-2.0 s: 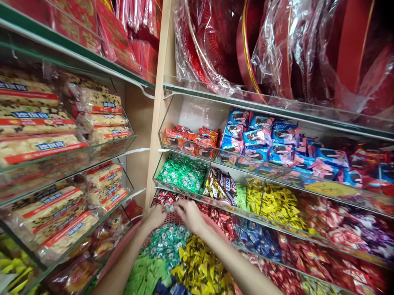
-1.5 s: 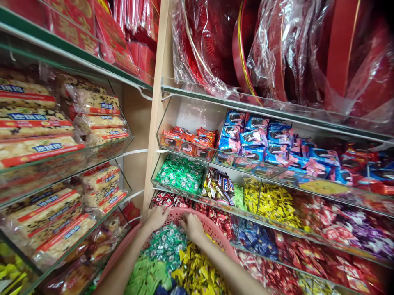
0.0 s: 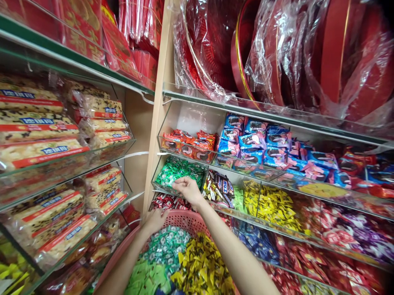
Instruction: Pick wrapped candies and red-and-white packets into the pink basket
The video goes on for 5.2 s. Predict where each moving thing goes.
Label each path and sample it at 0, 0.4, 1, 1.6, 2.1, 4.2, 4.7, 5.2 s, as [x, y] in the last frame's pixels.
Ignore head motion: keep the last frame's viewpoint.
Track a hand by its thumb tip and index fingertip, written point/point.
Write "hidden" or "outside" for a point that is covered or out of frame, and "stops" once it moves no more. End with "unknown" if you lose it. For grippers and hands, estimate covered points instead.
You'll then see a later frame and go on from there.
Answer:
pink plastic basket: [172, 265] [172, 267] [172, 268] [172, 268] [172, 266] [171, 273] stops
green-and-white wrapped candy: [175, 186] [177, 224] hidden hidden hidden hidden hidden hidden
right hand: [173, 185]/[177, 184] [175, 226]/[174, 222] [177, 229]/[176, 224] [173, 178]/[174, 176] [176, 178]/[175, 179] unknown

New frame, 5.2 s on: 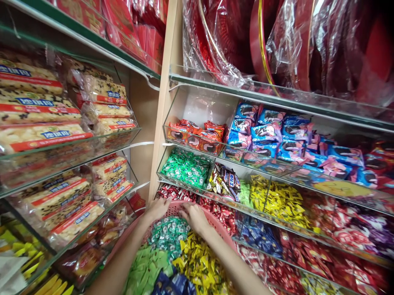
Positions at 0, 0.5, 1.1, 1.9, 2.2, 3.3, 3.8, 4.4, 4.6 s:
green-and-white wrapped candy: hidden hidden hidden [188, 181] [188, 204] hidden hidden hidden hidden
green-and-white wrapped candy: hidden hidden hidden hidden hidden hidden [189, 174] [178, 190] [175, 213]
left hand: [172, 198]/[167, 206] [173, 198]/[166, 205] [174, 199]/[166, 204] [175, 200]/[165, 204] [175, 202]/[165, 205] [171, 206]/[162, 206] [168, 204]/[160, 206] stops
right hand: [181, 212]/[180, 207] [195, 175]/[191, 177] [195, 175]/[192, 174] [190, 182]/[191, 180] [186, 207]/[188, 206] [181, 191]/[179, 191] [189, 178]/[188, 178] [178, 189]/[179, 190] [179, 213]/[177, 213]

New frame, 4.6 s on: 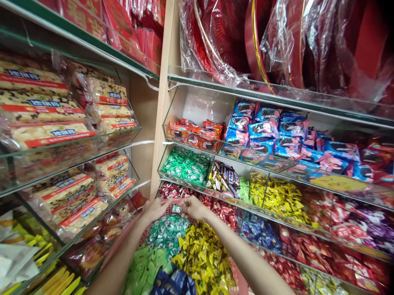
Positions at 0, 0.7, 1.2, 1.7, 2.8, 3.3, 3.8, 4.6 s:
right hand: [179, 209]/[178, 210] [176, 197]/[175, 200] [179, 169]/[181, 170] [181, 169]/[182, 169] unknown

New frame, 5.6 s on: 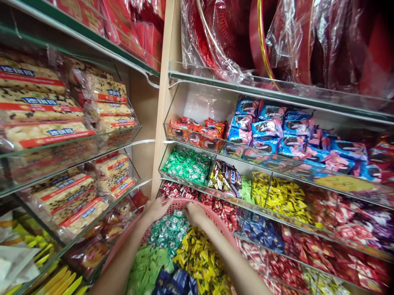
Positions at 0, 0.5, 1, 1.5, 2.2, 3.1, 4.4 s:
pink plastic basket: [174, 256] [174, 257] [174, 254] [173, 251] [175, 250] [177, 255] [181, 266]
green-and-white wrapped candy: hidden hidden hidden hidden hidden [191, 171] [185, 217]
left hand: [172, 199]/[163, 200] [172, 199]/[162, 201] [170, 200]/[163, 205] [170, 201]/[162, 205] [172, 200]/[163, 203] [175, 199]/[166, 201] [179, 197]/[173, 202]
right hand: [185, 209]/[184, 210] [183, 208]/[182, 208] [180, 172]/[183, 176] [182, 153]/[174, 143] [190, 163]/[176, 156] [198, 176]/[192, 174] [187, 221]/[183, 219]

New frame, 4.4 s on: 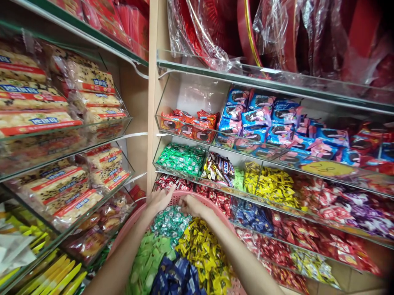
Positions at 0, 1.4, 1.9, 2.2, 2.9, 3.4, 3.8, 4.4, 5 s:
pink plastic basket: [177, 252] [185, 249] [184, 247] [184, 243] [184, 244] [182, 246] [181, 252] [182, 252] [183, 247]
green-and-white wrapped candy: hidden hidden hidden hidden hidden [188, 159] [190, 183] hidden hidden
left hand: [173, 188]/[168, 194] [186, 190]/[179, 199] [185, 192]/[178, 197] [186, 184]/[180, 186] [186, 163]/[184, 165] [189, 159]/[187, 161] [193, 181]/[190, 183] [190, 210]/[194, 207] [182, 160]/[183, 157]
right hand: [181, 210]/[178, 209] [192, 193]/[192, 197] [189, 190]/[190, 196] [191, 190]/[191, 195] [195, 191]/[195, 195] stops

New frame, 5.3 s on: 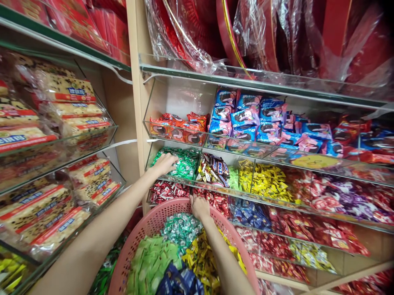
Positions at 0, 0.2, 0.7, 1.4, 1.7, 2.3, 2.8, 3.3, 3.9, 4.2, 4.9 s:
pink plastic basket: [183, 256] [183, 257] [182, 259] [184, 252] [182, 243] [183, 236] [183, 241] [184, 249] [185, 250] [184, 248] [179, 249]
green-and-white wrapped candy: hidden hidden [180, 161] [183, 211] hidden hidden hidden hidden hidden hidden hidden
green-and-white wrapped candy: hidden hidden hidden hidden hidden hidden [181, 165] [185, 191] hidden hidden hidden
left hand: [176, 167]/[177, 164] [176, 168]/[177, 164] [183, 165]/[185, 158] [183, 213]/[182, 212] [186, 196]/[183, 197] [188, 169]/[181, 166] [185, 167]/[181, 165] [185, 189]/[184, 189] [180, 192]/[180, 197] [183, 195]/[180, 201] [181, 196]/[180, 200]
right hand: [191, 195]/[192, 198] [191, 195]/[192, 199] [190, 195]/[192, 199] [189, 195]/[190, 199] [189, 195]/[190, 198] [189, 194]/[190, 198] [189, 194]/[190, 198] [190, 195]/[191, 198] [189, 195]/[190, 198] [187, 194]/[188, 198] [182, 197]/[182, 198]

